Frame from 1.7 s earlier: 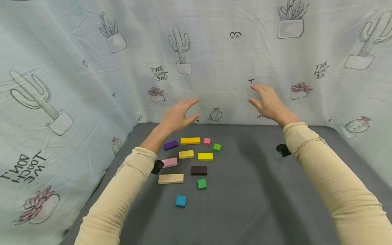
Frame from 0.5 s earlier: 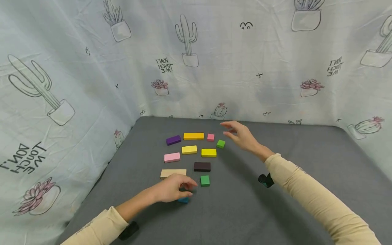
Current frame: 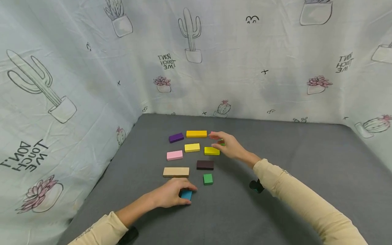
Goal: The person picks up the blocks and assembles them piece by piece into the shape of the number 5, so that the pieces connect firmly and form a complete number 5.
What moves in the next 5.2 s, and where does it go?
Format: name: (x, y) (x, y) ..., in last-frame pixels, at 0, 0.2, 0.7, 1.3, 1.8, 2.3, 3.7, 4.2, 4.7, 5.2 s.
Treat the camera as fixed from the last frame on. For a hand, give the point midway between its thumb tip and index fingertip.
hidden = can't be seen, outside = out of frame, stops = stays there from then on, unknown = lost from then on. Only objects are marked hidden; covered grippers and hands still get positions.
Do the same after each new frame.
long natural wood block: (176, 172) (176, 172) (176, 172) (175, 172) (176, 172) (178, 164) (240, 138) (246, 139) stops
right hand: (209, 142) (202, 145) (181, 161) (171, 172) (173, 173) (176, 166) (238, 138) (243, 141) (242, 140) (239, 139)

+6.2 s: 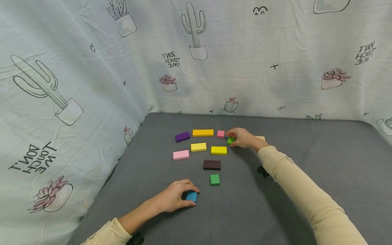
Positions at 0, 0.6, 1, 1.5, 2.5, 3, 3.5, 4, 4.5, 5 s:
small light green block: (232, 141) (232, 140) (240, 134) (256, 133) (272, 140) stops
right hand: (227, 141) (228, 140) (236, 133) (252, 133) (269, 141) (267, 141) (266, 140) (267, 136) (258, 132) (238, 136)

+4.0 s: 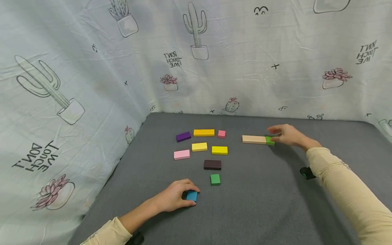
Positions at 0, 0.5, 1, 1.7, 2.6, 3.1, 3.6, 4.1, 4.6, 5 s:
bright yellow block: (219, 150) (219, 150) (219, 150) (219, 150) (219, 150) (223, 142) (231, 135) (242, 137) (247, 149) (247, 150)
right hand: (268, 135) (260, 131) (239, 136) (221, 146) (214, 151) (219, 142) (229, 133) (243, 135) (248, 149) (248, 150)

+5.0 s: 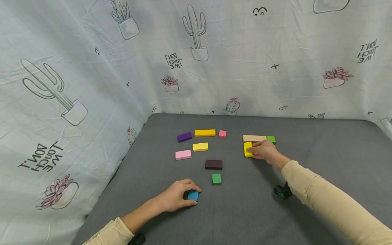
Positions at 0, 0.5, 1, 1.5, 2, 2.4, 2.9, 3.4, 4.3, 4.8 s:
right hand: (249, 149) (249, 150) (247, 151) (247, 151) (247, 150) (247, 150) (253, 145) (256, 138) (225, 145) (212, 161)

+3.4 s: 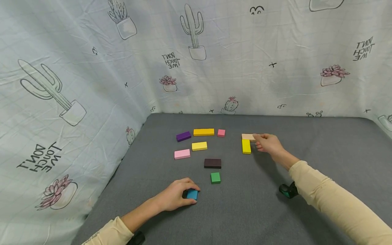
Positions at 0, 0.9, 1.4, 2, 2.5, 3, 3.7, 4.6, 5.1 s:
dark brown block: (213, 163) (213, 163) (213, 163) (213, 163) (218, 150) (233, 141) (250, 151) (248, 160) (247, 160)
right hand: (255, 136) (224, 143) (212, 160) (207, 165) (214, 151) (230, 140) (251, 149) (250, 159) (248, 158)

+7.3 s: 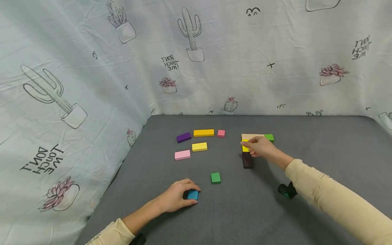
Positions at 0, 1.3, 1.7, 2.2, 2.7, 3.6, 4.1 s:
long orange-yellow block: (204, 133) (204, 133) (204, 133) (204, 133) (204, 134) (213, 122) (231, 126)
right hand: (244, 144) (215, 126) (209, 126) (203, 132) (204, 134) (214, 123) (232, 127)

